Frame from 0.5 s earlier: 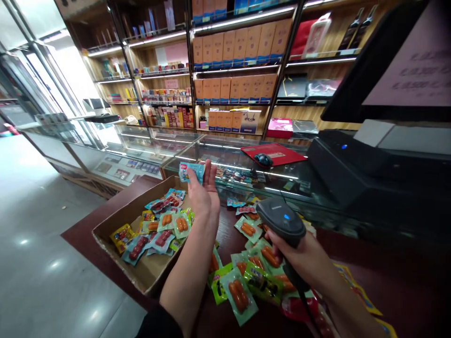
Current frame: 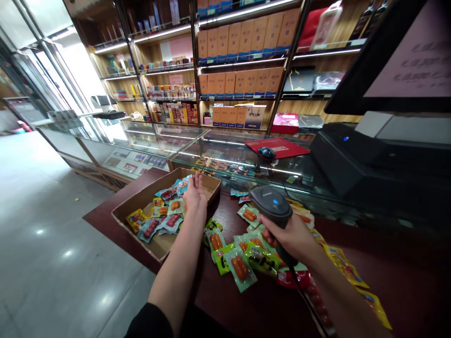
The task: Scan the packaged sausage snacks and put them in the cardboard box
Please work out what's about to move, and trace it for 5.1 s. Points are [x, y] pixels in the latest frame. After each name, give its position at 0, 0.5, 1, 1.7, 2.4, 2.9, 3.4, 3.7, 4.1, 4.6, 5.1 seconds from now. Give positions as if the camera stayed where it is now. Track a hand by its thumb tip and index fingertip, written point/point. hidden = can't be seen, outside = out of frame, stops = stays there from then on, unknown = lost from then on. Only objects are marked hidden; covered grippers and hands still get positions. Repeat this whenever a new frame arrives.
gray barcode scanner: [273, 208] [308, 200] [302, 202] [289, 207] [277, 208] [279, 209] [278, 211] [272, 213] [272, 214] [306, 204] [329, 201]
small blue sausage packet: [245, 199] [245, 199] [246, 197] [250, 185] [249, 179] [249, 179] [244, 178] [190, 171] [195, 192] stops
left hand: [192, 179]/[192, 179] [254, 187]/[251, 184] [255, 201]/[257, 198] [260, 188]/[256, 185] [257, 181]/[251, 178] [256, 181]/[251, 178] [252, 179]/[247, 175] [200, 174]/[193, 171] [198, 177]/[192, 172] [262, 180]/[258, 174] [272, 211]/[285, 204]
right hand: [258, 218]/[263, 220] [291, 206]/[295, 213] [292, 211]/[291, 212] [281, 217]/[279, 209] [272, 222]/[270, 215] [273, 220]/[272, 215] [271, 221]/[270, 216] [261, 226]/[264, 226] [261, 226]/[267, 227] [292, 211]/[297, 219] [312, 208]/[313, 216]

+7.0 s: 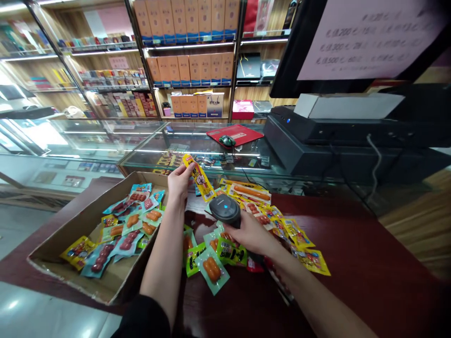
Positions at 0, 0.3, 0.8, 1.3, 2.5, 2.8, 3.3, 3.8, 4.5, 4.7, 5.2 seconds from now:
gray barcode scanner: [225, 211] [226, 210] [227, 210] [236, 205] [287, 183] [300, 182] [296, 182] [265, 191] [262, 191] [263, 191] [245, 204]
long yellow sausage stick packet: [199, 177] [200, 178] [199, 178] [193, 175] [160, 213] stops
long yellow sausage stick packet: [248, 192] [248, 192] [248, 192] [248, 192] [248, 192] [248, 192] [247, 190] [234, 175] [235, 182] [235, 181] [218, 170]
left hand: [195, 164]/[194, 164] [194, 164]/[194, 165] [195, 164]/[194, 165] [186, 164]/[184, 165] [231, 168]/[230, 164] [246, 190]/[253, 184] [238, 196]/[240, 193] [239, 193]/[235, 189] [239, 200]/[236, 195] [239, 200]/[236, 195] [225, 192]/[219, 187]
right hand: [226, 226]/[225, 223] [227, 225]/[225, 219] [226, 225]/[222, 215] [232, 219]/[230, 214] [271, 193]/[274, 199] [285, 189]/[286, 198] [281, 192]/[285, 197] [254, 202]/[258, 208] [250, 202]/[255, 208] [251, 201]/[254, 206] [235, 220]/[237, 219]

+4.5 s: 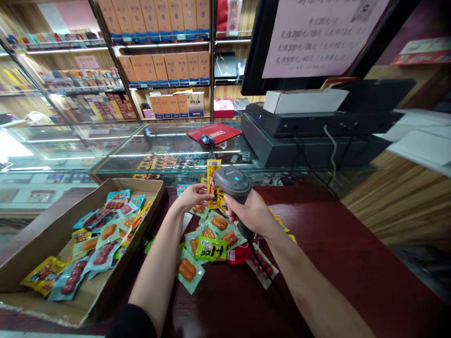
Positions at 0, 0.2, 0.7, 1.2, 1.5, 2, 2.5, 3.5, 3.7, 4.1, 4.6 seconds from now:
gray barcode scanner: [234, 186] [235, 185] [218, 200] [205, 216] [214, 206] [226, 195] [204, 220] [197, 231] [200, 229] [203, 228] [208, 232]
long yellow sausage stick packet: [213, 179] [213, 179] [195, 169] [79, 228] [53, 272] stops
lime green snack packet: [160, 241] [160, 241] [160, 241] [160, 241] [160, 241] [160, 241] [180, 191] [187, 192] [188, 192] [194, 193] [178, 188]
left hand: [217, 197]/[214, 192] [216, 197]/[214, 192] [201, 191]/[196, 187] [65, 230]/[54, 225] [135, 215]/[129, 210] [198, 215]/[204, 206] [181, 195]/[183, 189] [184, 197]/[182, 193] [187, 199]/[185, 196] [189, 199]/[187, 197] [174, 198]/[168, 197]
right hand: [223, 198]/[228, 203] [224, 197]/[228, 201] [209, 217]/[212, 215] [192, 235]/[198, 226] [201, 223]/[207, 220] [213, 210]/[217, 209] [193, 235]/[200, 239] [187, 247]/[192, 240] [190, 242]/[195, 240] [193, 240]/[197, 243] [192, 246]/[199, 251]

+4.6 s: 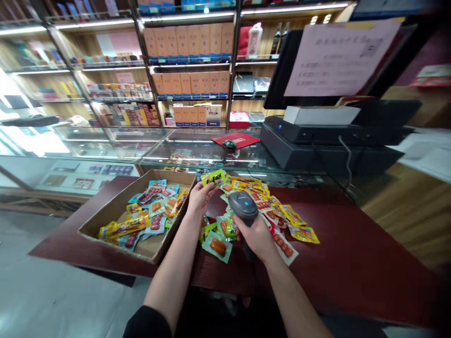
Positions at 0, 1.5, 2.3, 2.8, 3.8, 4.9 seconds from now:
gray barcode scanner: [244, 207] [295, 212] [259, 209] [241, 209] [236, 211] [244, 208]
lime green snack packet: [214, 177] [141, 204] stops
yellow packet of red sausages: hidden [264, 206] [222, 184] [220, 181] [219, 180] [192, 173]
left hand: [214, 183]/[209, 183] [258, 214]/[272, 203] [220, 185]/[219, 185] [217, 185]/[213, 186] [222, 187]/[221, 185] [196, 177]/[192, 176]
right hand: [232, 216]/[236, 222] [280, 213]/[280, 223] [249, 215]/[251, 221] [232, 219]/[236, 226] [228, 219]/[231, 224] [231, 217]/[235, 219]

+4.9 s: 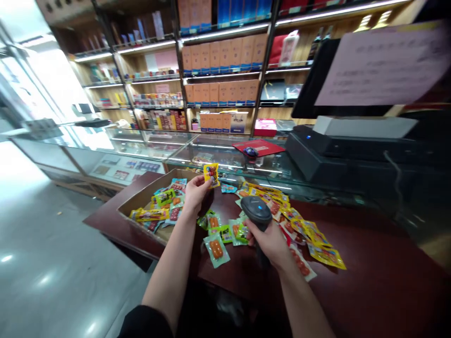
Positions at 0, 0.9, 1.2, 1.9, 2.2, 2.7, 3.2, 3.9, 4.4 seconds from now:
gray barcode scanner: [257, 213] [293, 220] [318, 226] [309, 226] [282, 219] [251, 215] [250, 216] [259, 216] [265, 211]
yellow packet of red sausages: [211, 175] [159, 216] stops
yellow packet of red sausages: [273, 207] [273, 207] [273, 207] [263, 202] [244, 188] [240, 189] [240, 190] [242, 185] [234, 171]
left hand: [214, 178]/[210, 177] [255, 192]/[252, 189] [275, 204]/[279, 199] [264, 194]/[258, 204] [241, 186]/[240, 188] [240, 183]/[240, 185] [240, 184]/[239, 184] [242, 179]/[240, 181] [234, 164]/[232, 167]
right hand: [243, 219]/[247, 223] [277, 222]/[278, 228] [301, 224]/[299, 233] [293, 226]/[292, 230] [269, 224]/[272, 227] [243, 224]/[244, 219] [243, 224]/[243, 221] [249, 222]/[252, 225] [252, 217]/[256, 222]

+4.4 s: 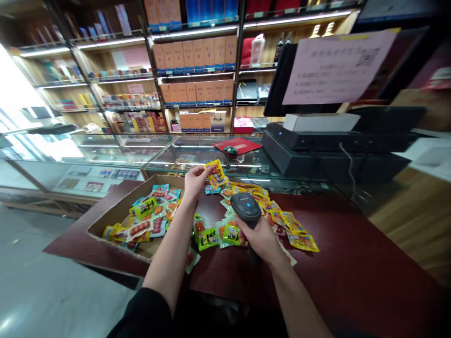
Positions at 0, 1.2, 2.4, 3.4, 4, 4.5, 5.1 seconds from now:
gray barcode scanner: [246, 210] [288, 220] [251, 216] [236, 213] [248, 215] [235, 208] [273, 216]
yellow packet of red sausages: [215, 173] [140, 220] stops
lime green snack packet: [232, 234] [232, 234] [226, 193] [229, 191] [221, 186] [156, 205] [156, 205]
left hand: [213, 167]/[212, 169] [261, 208]/[261, 206] [231, 195]/[227, 192] [231, 196]/[229, 191] [222, 190]/[219, 187] [141, 176]/[135, 172] [232, 200]/[229, 194]
right hand: [235, 218]/[239, 222] [275, 224]/[273, 225] [241, 225]/[243, 227] [227, 220]/[229, 225] [234, 221]/[239, 229] [222, 218]/[226, 220] [257, 221]/[261, 229]

